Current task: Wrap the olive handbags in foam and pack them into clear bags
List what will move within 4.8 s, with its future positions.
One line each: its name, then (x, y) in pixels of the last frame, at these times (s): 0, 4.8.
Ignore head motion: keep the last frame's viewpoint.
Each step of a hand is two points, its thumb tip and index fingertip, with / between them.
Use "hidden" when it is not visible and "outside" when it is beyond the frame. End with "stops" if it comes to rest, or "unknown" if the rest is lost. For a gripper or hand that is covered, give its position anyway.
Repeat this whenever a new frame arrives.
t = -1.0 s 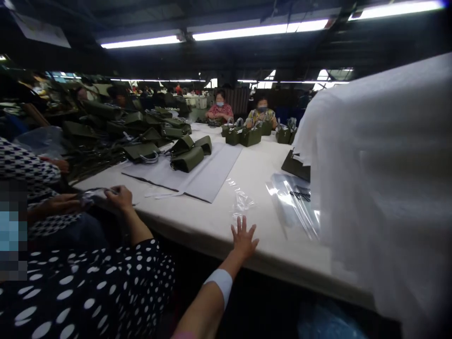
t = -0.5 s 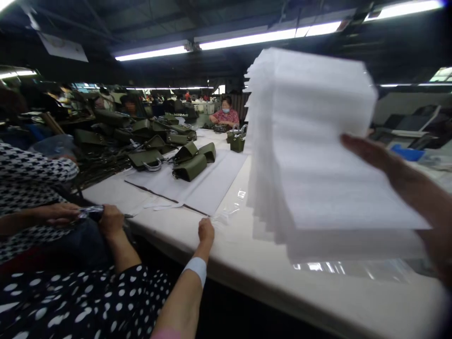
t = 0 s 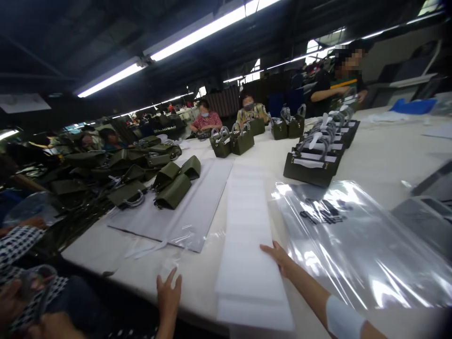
stack of white foam sheets: (249, 245) (260, 221)
left hand: (177, 274)/(173, 270) (320, 281)/(301, 266)
right hand: (263, 244)/(263, 241) (417, 298)/(400, 278)

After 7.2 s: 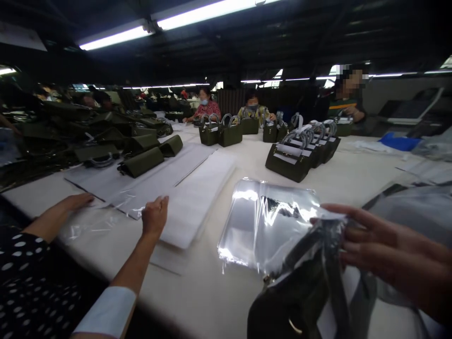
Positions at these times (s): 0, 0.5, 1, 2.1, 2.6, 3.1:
olive handbag: hidden hidden (311, 281) (246, 252) stops
white foam sheet: (194, 198) (250, 224) (260, 198) hidden (249, 210) (239, 190)
left hand: (169, 198)/(168, 202) (266, 274)/(267, 268) outside/(268, 334) unknown

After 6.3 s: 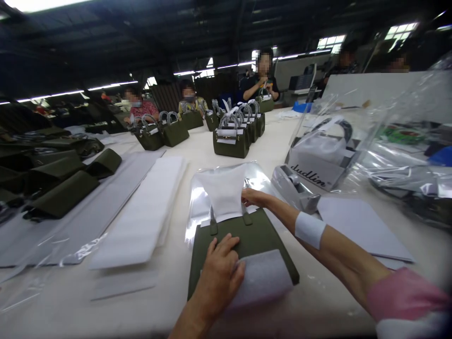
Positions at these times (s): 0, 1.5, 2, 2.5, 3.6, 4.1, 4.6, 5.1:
olive handbag: (242, 259) (240, 242) (238, 242) (236, 241) (234, 248) (236, 249) (239, 252) (238, 253)
white foam sheet: (227, 196) (247, 232) (244, 232) (241, 233) (241, 237) (240, 239) (239, 237) (238, 222)
left hand: (240, 264)/(241, 270) (266, 267)/(271, 260) unknown

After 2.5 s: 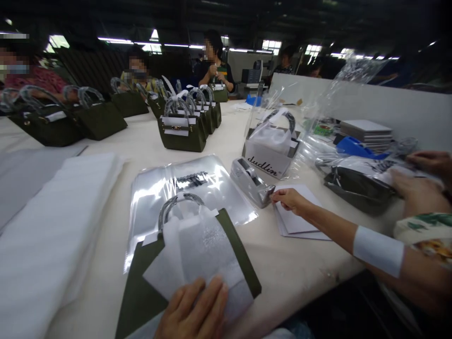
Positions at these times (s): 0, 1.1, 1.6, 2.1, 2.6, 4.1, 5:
olive handbag: (187, 273) (186, 284) (189, 283) (188, 292) (185, 287) (191, 283) hidden
white foam sheet: (194, 259) (195, 264) (194, 266) (189, 272) (189, 245) (187, 269) hidden
left hand: (219, 314)/(227, 297) (217, 314)/(227, 290) (220, 338)/(240, 310) (142, 312)/(161, 287) (171, 222)/(169, 224) (144, 309)/(143, 310) unknown
right hand: (273, 197)/(275, 200) (236, 289)/(244, 283) (267, 282)/(264, 294) (184, 273)/(180, 233) (187, 265)/(176, 239) outside (266, 170)/(266, 173)

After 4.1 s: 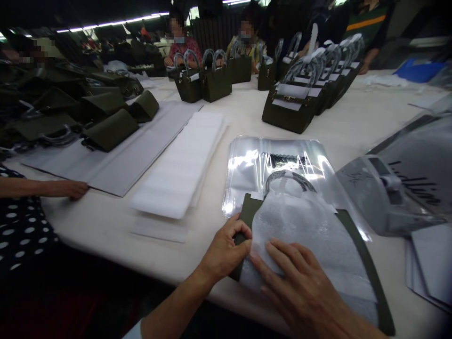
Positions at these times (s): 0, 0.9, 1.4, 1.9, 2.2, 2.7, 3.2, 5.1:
olive handbag: (311, 254) hidden hidden (339, 255) (307, 249) (301, 249) (306, 251) hidden
white foam sheet: (307, 240) hidden hidden (357, 253) (310, 242) (300, 240) (310, 246) hidden
clear plastic bag with black logo: (282, 169) (282, 169) (282, 169) (282, 169) (282, 169) (282, 169) (282, 169) (286, 184)
right hand: (268, 282)/(255, 261) outside/(446, 189) outside (448, 274)/(408, 265) (290, 260)/(275, 267) (287, 258)/(270, 264) (320, 303)/(298, 321) (420, 298)/(410, 269)

